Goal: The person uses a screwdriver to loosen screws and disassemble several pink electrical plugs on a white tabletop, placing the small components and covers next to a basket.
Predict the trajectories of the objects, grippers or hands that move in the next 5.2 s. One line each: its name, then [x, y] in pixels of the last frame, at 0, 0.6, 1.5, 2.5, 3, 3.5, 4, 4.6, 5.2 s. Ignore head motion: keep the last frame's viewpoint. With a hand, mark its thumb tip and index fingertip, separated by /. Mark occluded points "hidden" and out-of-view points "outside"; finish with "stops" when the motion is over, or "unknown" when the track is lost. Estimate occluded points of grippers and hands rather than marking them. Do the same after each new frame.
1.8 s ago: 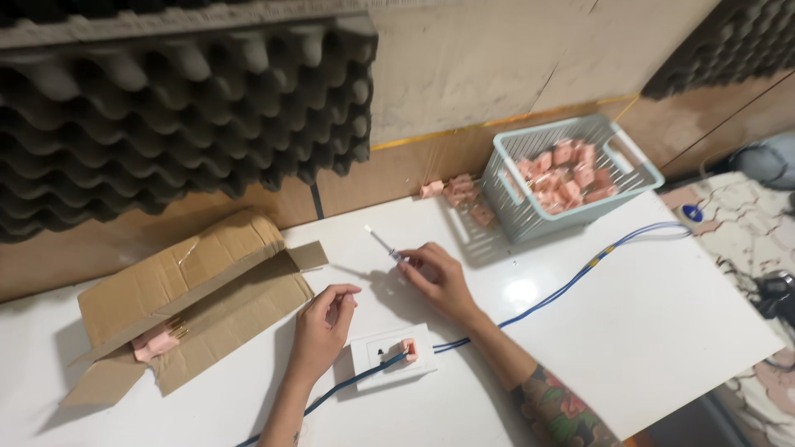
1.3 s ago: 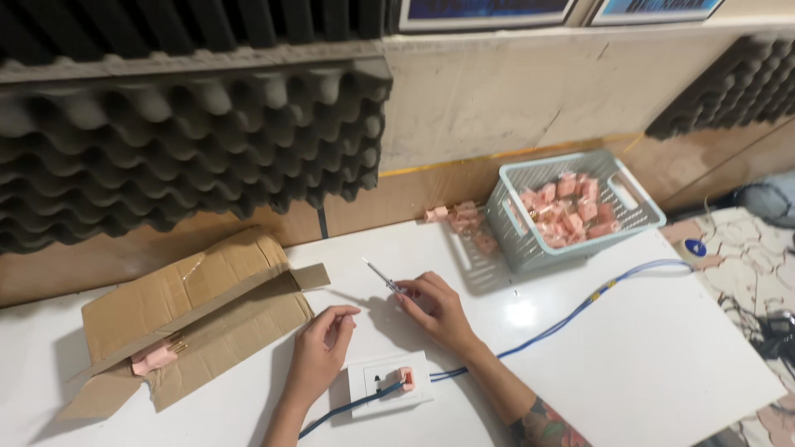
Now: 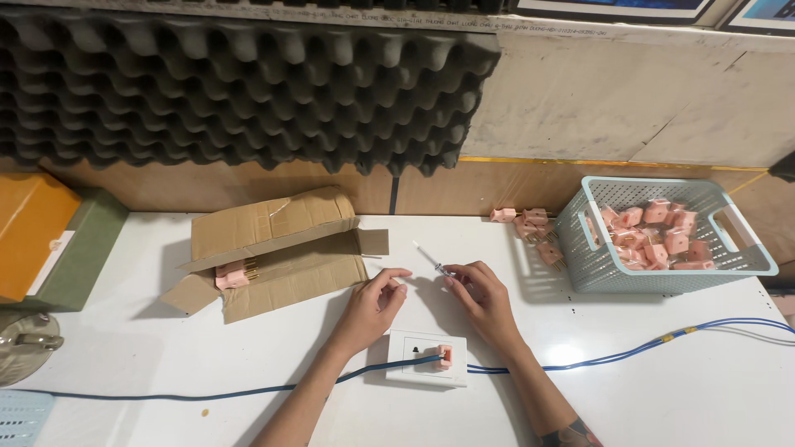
clear-handled tester screwdriver: [441, 269] [422, 285] stops
right hand: [449, 281]/[447, 268] [440, 292]/[434, 275] [435, 286]/[437, 270] [442, 281]/[438, 274] [441, 286]/[437, 280] [440, 285]/[436, 286] [452, 281]/[446, 286] [442, 286]/[441, 277] [443, 286]/[440, 268]

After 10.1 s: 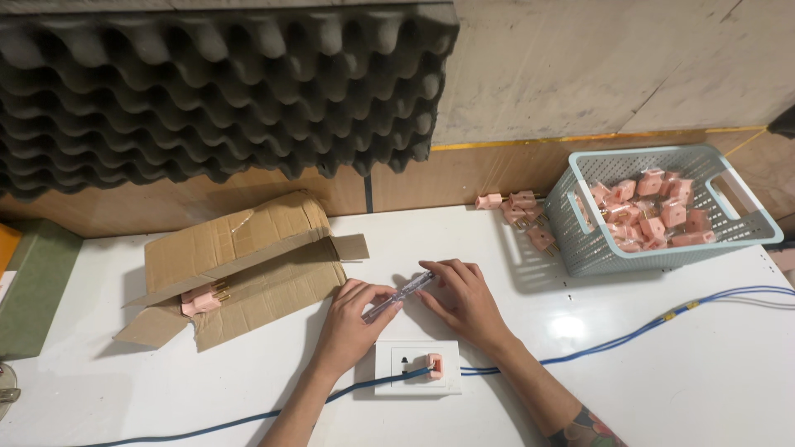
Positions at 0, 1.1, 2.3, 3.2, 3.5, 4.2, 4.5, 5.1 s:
right hand: [419, 294]/[419, 267] [417, 296]/[417, 264] [419, 296]/[423, 276] [420, 295]/[422, 274] [421, 294]/[430, 271] [420, 296]/[423, 282] [421, 296]/[424, 281] [417, 294]/[421, 268]

